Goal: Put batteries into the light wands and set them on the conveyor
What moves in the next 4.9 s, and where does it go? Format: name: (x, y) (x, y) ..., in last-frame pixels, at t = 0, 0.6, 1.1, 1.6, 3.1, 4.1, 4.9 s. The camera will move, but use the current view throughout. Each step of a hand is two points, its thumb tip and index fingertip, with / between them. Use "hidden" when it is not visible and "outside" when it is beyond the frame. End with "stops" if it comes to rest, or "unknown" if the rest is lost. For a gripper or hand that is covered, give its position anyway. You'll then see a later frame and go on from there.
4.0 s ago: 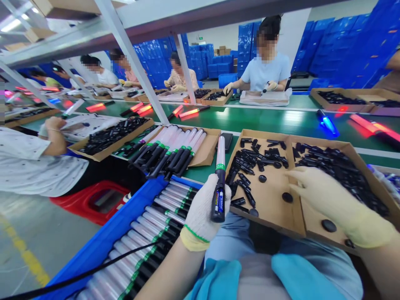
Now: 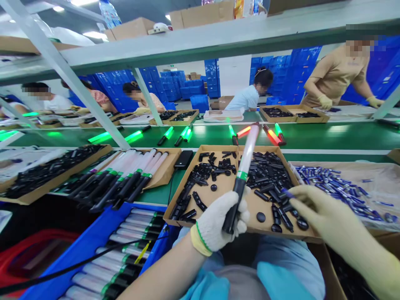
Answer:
light wand with black handle: (241, 178) (224, 182) (224, 179) (243, 188) (238, 191) (167, 191) (154, 194)
blue battery: (288, 193) (231, 219) (233, 210) (242, 221) (225, 215) (156, 219) (145, 222)
blue battery: hidden hidden hidden hidden hidden (160, 219) (148, 222)
left hand: (238, 195)/(248, 193) (226, 193)/(240, 195) (224, 188)/(238, 188) (242, 193)/(255, 199) (231, 192)/(238, 211) (164, 194)/(174, 200) (152, 199)/(154, 217)
right hand: (292, 199)/(289, 193) (238, 226)/(236, 229) (243, 224)/(232, 219) (313, 191)/(322, 196) (317, 191)/(325, 199) (213, 199)/(206, 194) (207, 198)/(205, 195)

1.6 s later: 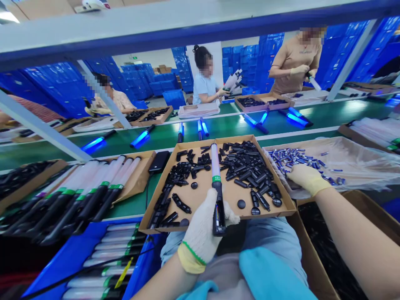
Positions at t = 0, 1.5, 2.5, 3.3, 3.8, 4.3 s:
light wand with black handle: (217, 183) (213, 188) (134, 203) (118, 211) (141, 208) (170, 193)
blue battery: (218, 217) (201, 215) (123, 238) (109, 245) (135, 244) hidden
blue battery: hidden hidden (128, 237) (114, 244) (140, 242) hidden
black battery cover: hidden hidden hidden (185, 203) (178, 202) (172, 231)
left hand: (216, 189)/(230, 191) (205, 190)/(213, 207) (131, 208)/(144, 212) (117, 216)/(120, 237) (135, 214)/(150, 230) (173, 228)/(167, 211)
right hand: (284, 172)/(291, 175) (287, 171)/(294, 177) (190, 200)/(183, 196) (187, 199)/(185, 197) (174, 202)/(172, 191) (165, 228)/(159, 220)

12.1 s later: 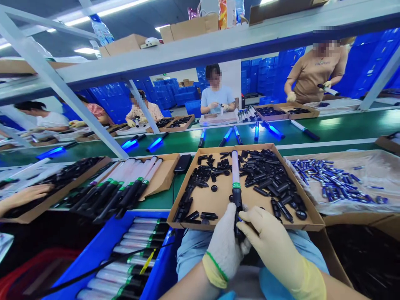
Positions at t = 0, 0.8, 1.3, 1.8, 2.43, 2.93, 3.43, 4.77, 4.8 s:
light wand with black handle: (236, 188) (251, 186) (260, 194) (264, 197) (255, 195) (250, 191) (248, 190) (214, 197) (210, 198)
blue battery: (240, 220) (246, 221) (251, 228) (249, 227) (246, 226) (243, 222) (240, 218) hidden hidden
blue battery: hidden hidden (277, 214) (266, 218) (250, 225) (246, 217) (244, 220) hidden hidden
left hand: (234, 207)/(245, 207) (245, 203)/(258, 208) (249, 208)/(266, 221) unknown
right hand: (242, 221)/(237, 221) (302, 175)/(305, 177) (284, 204)/(276, 203) (268, 231)/(252, 231) (266, 230)/(251, 220) (266, 231)/(245, 225) (279, 203)/(261, 189) (227, 230)/(206, 235) (224, 230)/(203, 233)

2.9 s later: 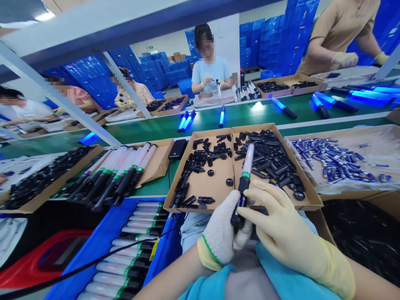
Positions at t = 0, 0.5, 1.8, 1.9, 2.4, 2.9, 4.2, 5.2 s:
light wand with black handle: (245, 178) (242, 177) (212, 185) (209, 186) (129, 191) (173, 181) (195, 173) (243, 124)
blue battery: (238, 208) (235, 204) hidden hidden (126, 226) (172, 218) hidden hidden
blue battery: (241, 204) (239, 206) hidden hidden (132, 225) (176, 217) hidden hidden
black battery cover: hidden hidden hidden hidden hidden (193, 201) (193, 209) hidden
left hand: (236, 195)/(246, 194) (234, 191)/(248, 195) (205, 197)/(211, 201) (202, 197)/(209, 201) (123, 208)/(144, 205) (166, 202)/(185, 202) (192, 197)/(206, 201) (139, 187)/(144, 181)
right hand: (261, 218)/(239, 213) (277, 188)/(258, 174) (219, 221)/(197, 226) (217, 220)/(193, 224) (195, 201)/(189, 205) (194, 199)/(189, 191) (201, 203)/(191, 184) unknown

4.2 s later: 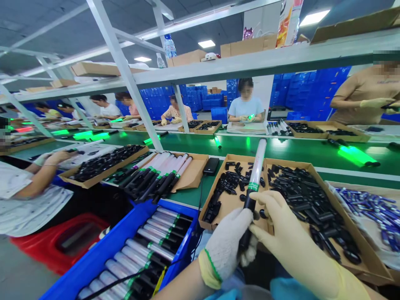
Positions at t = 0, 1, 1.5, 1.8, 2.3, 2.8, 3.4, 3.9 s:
light wand with black handle: (252, 190) (280, 156) (285, 151) stops
light wand with black handle: (177, 176) (177, 176) (176, 177) (220, 167) (266, 184) (279, 192) (273, 194) (279, 194)
left hand: (250, 211)/(256, 220) (186, 189)/(188, 186) (167, 180)/(167, 181) (211, 179)/(211, 169) (270, 206)/(272, 204) (280, 209)/(291, 219) (278, 214)/(291, 222) (285, 215)/(297, 224)

